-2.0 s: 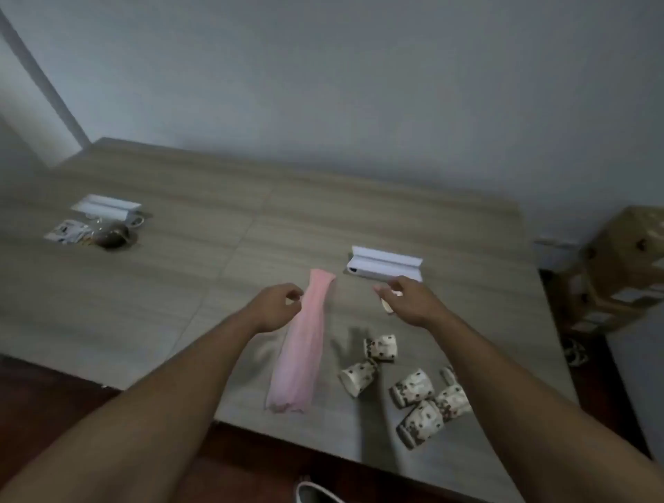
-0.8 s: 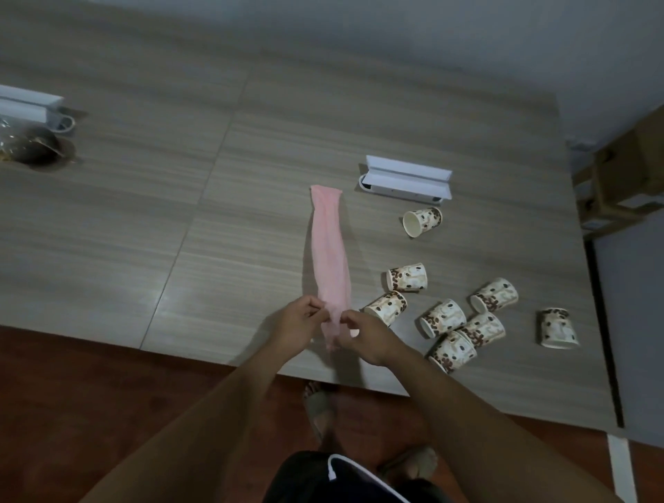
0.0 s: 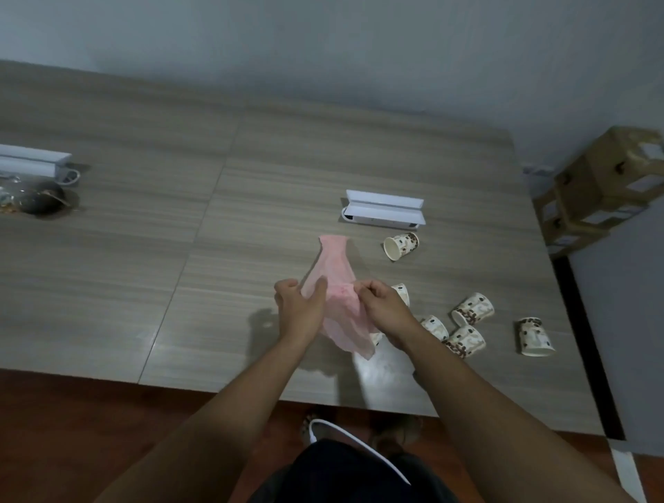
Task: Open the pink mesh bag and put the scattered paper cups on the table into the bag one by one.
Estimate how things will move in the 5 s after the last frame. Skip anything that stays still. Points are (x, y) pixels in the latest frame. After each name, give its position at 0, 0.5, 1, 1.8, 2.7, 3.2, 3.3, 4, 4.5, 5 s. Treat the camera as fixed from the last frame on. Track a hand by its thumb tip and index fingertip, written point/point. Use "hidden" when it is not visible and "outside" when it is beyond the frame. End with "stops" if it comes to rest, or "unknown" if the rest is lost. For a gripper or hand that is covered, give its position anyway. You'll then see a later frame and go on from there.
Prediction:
pink mesh bag: (340, 299) (334, 291) (328, 273) (333, 314) (306, 323) (322, 317) (327, 308) (347, 284) (347, 303) (362, 322)
patterned paper cup: (377, 338) (377, 338) (377, 338) (377, 338) (375, 327) (388, 294) (398, 280) (366, 291) (344, 299) (364, 318)
left hand: (325, 283)/(298, 286) (312, 273)/(317, 270) (326, 300)/(308, 292) (322, 276)/(331, 281) (278, 283)/(293, 308) (294, 270)/(310, 281) (297, 260)/(311, 273) (352, 249)/(365, 266) (326, 262)/(336, 274) (354, 280)/(366, 292)
right hand: (358, 286)/(351, 292) (344, 276)/(338, 279) (361, 259)/(361, 268) (344, 305)/(343, 312) (367, 324)/(398, 328) (390, 304)/(383, 307) (410, 291)/(389, 292) (334, 293)/(331, 298) (377, 305)/(376, 314) (436, 363)/(444, 382)

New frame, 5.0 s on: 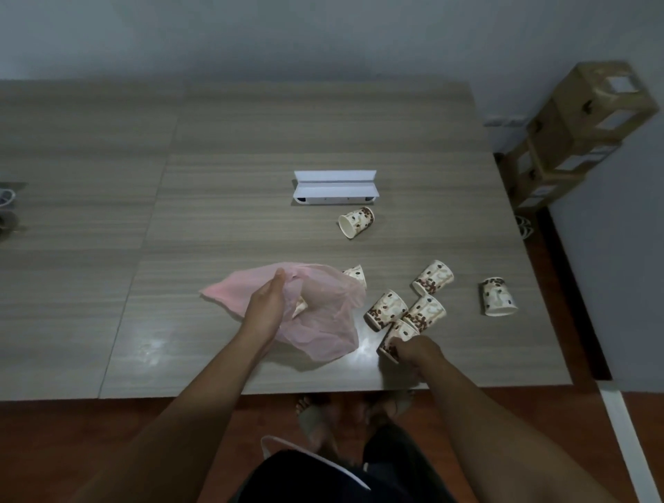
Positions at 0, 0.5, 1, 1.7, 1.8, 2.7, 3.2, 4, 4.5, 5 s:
pink mesh bag: (309, 308) (313, 308) (319, 295) (298, 303) (302, 300) (298, 308) (302, 304) (344, 290) (367, 295) (391, 296)
patterned paper cup: (300, 306) (303, 308) (287, 307) (263, 306) (262, 305) (268, 303) hidden hidden hidden hidden
patterned paper cup: (398, 340) (402, 346) (309, 309) (269, 324) (269, 316) (289, 315) (291, 352) hidden hidden hidden
patterned paper cup: (386, 310) (386, 310) (386, 310) (386, 310) (385, 307) (375, 281) (291, 297) (328, 295) hidden hidden
patterned paper cup: (423, 313) (423, 313) (423, 313) (423, 313) (423, 313) (423, 313) (423, 313) (423, 313) (428, 309) (443, 274)
left hand: (282, 269)/(300, 278) (272, 268)/(290, 276) (285, 260)/(298, 273) (247, 258)/(270, 270) (246, 258)/(268, 269) (239, 267)/(261, 279) (253, 250)/(281, 266) (292, 244)/(315, 256) (315, 254)/(333, 265) (340, 255)/(356, 266)
right hand: (393, 338)/(405, 355) (394, 343)/(401, 363) (321, 302)/(317, 316) (327, 295)/(318, 305) (362, 290)/(355, 299) (381, 279)/(380, 301) (272, 313)/(292, 316) (405, 291)/(427, 285) (414, 334)/(440, 311) (448, 277)/(449, 271)

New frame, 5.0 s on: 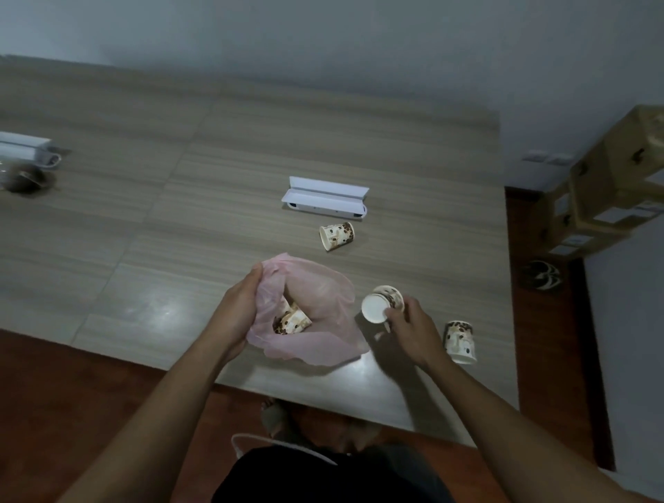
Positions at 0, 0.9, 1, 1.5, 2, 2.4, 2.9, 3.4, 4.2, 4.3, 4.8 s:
pink mesh bag: (307, 313) (322, 327) (325, 325) (328, 317) (323, 299) (326, 306) (337, 311) (327, 316) (292, 298) (276, 295) (241, 262)
patterned paper cup: (397, 319) (403, 343) (409, 353) (410, 311) (317, 307) (322, 312) hidden hidden hidden hidden hidden
patterned paper cup: (460, 342) (460, 342) (460, 342) (460, 342) (460, 342) (460, 342) (460, 342) (455, 342) (280, 306) hidden hidden
left hand: (262, 263)/(280, 276) (289, 266)/(308, 283) (295, 263)/(314, 281) (291, 257)/(311, 270) (286, 240)/(310, 254) (290, 250)/(314, 260) (295, 257)/(318, 269) (279, 265)/(300, 275) (255, 245)/(283, 253) (241, 239)/(267, 236) (203, 209)/(230, 206)
right hand: (384, 309)/(392, 303) (397, 346)/(405, 327) (409, 365)/(413, 337) (404, 325)/(419, 322) (309, 322)/(314, 309) (329, 319)/(336, 316) (442, 312)/(447, 318) (439, 341)/(480, 340) (264, 314)/(266, 310) (251, 316)/(254, 308) (265, 250)/(262, 258)

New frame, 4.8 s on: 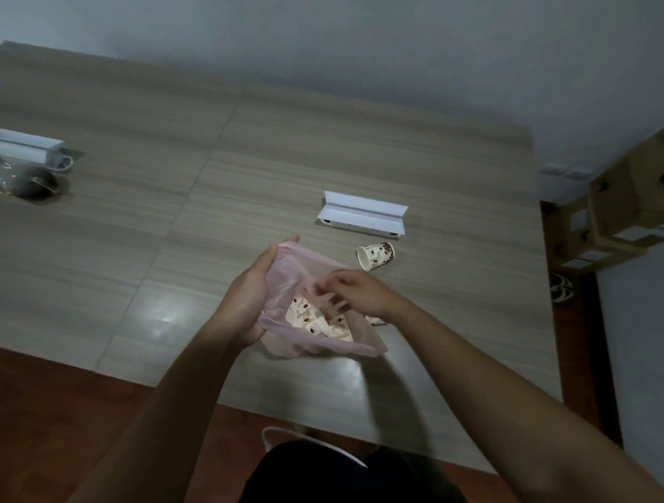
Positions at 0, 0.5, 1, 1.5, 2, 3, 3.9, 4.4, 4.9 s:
pink mesh bag: (313, 305) (297, 293) (288, 289) (285, 277) (292, 265) (279, 271) (291, 277) (307, 258) (314, 265)
patterned paper cup: (375, 319) (377, 305) (378, 292) (295, 278) hidden hidden hidden hidden hidden
patterned paper cup: (376, 255) (376, 255) (376, 255) (376, 255) (376, 255) (378, 255) (293, 271) hidden hidden
left hand: (274, 247)/(298, 242) (259, 237)/(284, 234) (249, 227)/(276, 227) (262, 209)/(289, 207) (261, 209)/(289, 212) (235, 216)/(262, 215) (276, 198)/(301, 199) (271, 192)/(282, 183) (260, 211)/(263, 188)
right hand: (326, 284)/(321, 292) (365, 330)/(374, 318) (372, 297)/(387, 297) (298, 273)/(296, 273) (282, 250)/(294, 254) (363, 274)/(372, 257) (300, 275)/(294, 269) (357, 255)/(369, 265) (382, 248)/(406, 247)

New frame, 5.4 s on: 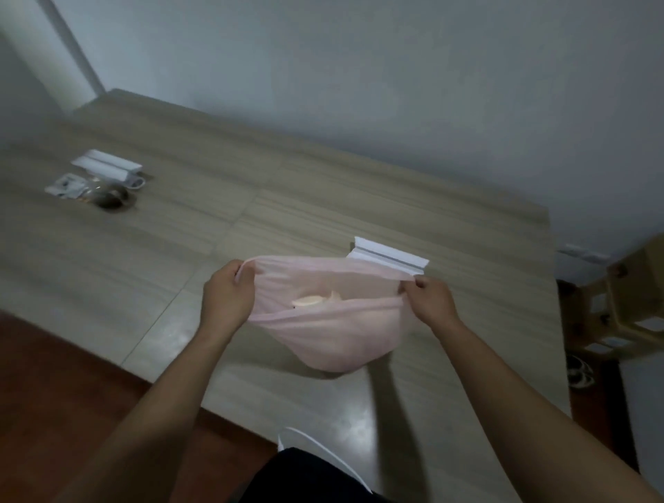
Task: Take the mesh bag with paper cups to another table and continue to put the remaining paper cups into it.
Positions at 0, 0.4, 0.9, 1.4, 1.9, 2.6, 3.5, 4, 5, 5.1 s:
pink mesh bag: (330, 313) (297, 362) outside outside hidden hidden hidden hidden hidden hidden
left hand: (248, 266)/(256, 276) (180, 364)/(212, 380) outside unknown
right hand: (406, 286)/(398, 296) (368, 301)/(359, 298) (238, 383)/(234, 382) outside unknown

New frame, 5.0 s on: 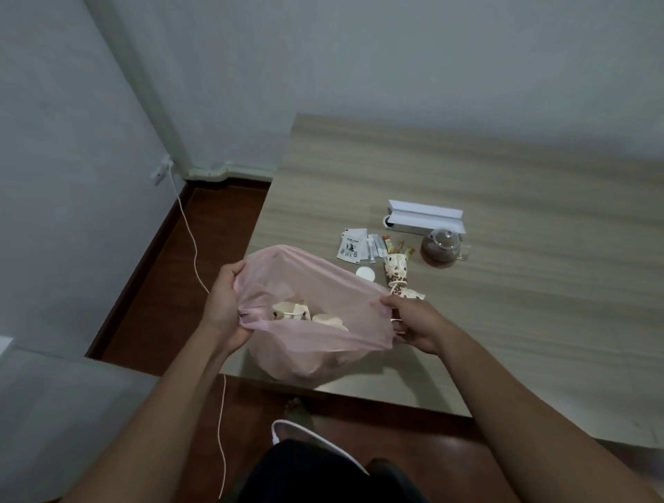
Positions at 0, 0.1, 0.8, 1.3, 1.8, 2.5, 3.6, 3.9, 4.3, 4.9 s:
pink mesh bag: (311, 316) (308, 302) (315, 278) (311, 278) (308, 270) (311, 271) (304, 277) (303, 276) (286, 278) (290, 282)
patterned paper cup: (398, 327) (398, 327) (387, 322) (389, 328) (341, 267) (304, 267) hidden hidden hidden hidden
patterned paper cup: (410, 296) (410, 296) (410, 296) (410, 296) (410, 296) (410, 296) (393, 312) (383, 243) (283, 269) (291, 286)
left hand: (247, 267)/(271, 268) (253, 250)/(277, 258) (271, 239)/(291, 250) (271, 239)/(291, 251) (285, 223)/(305, 237) (285, 221)/(308, 229) (260, 226)/(285, 236) (261, 223)/(282, 234) (254, 220)/(273, 235) (247, 234)/(263, 249)
right hand: (384, 303)/(375, 308) (382, 298)/(377, 302) (379, 324)/(383, 319) (378, 333)/(393, 321) (341, 263)/(355, 257) (306, 271)/(315, 288) (382, 307)/(400, 314) (388, 236)/(380, 246) (281, 274)/(286, 267) (292, 267)/(285, 278)

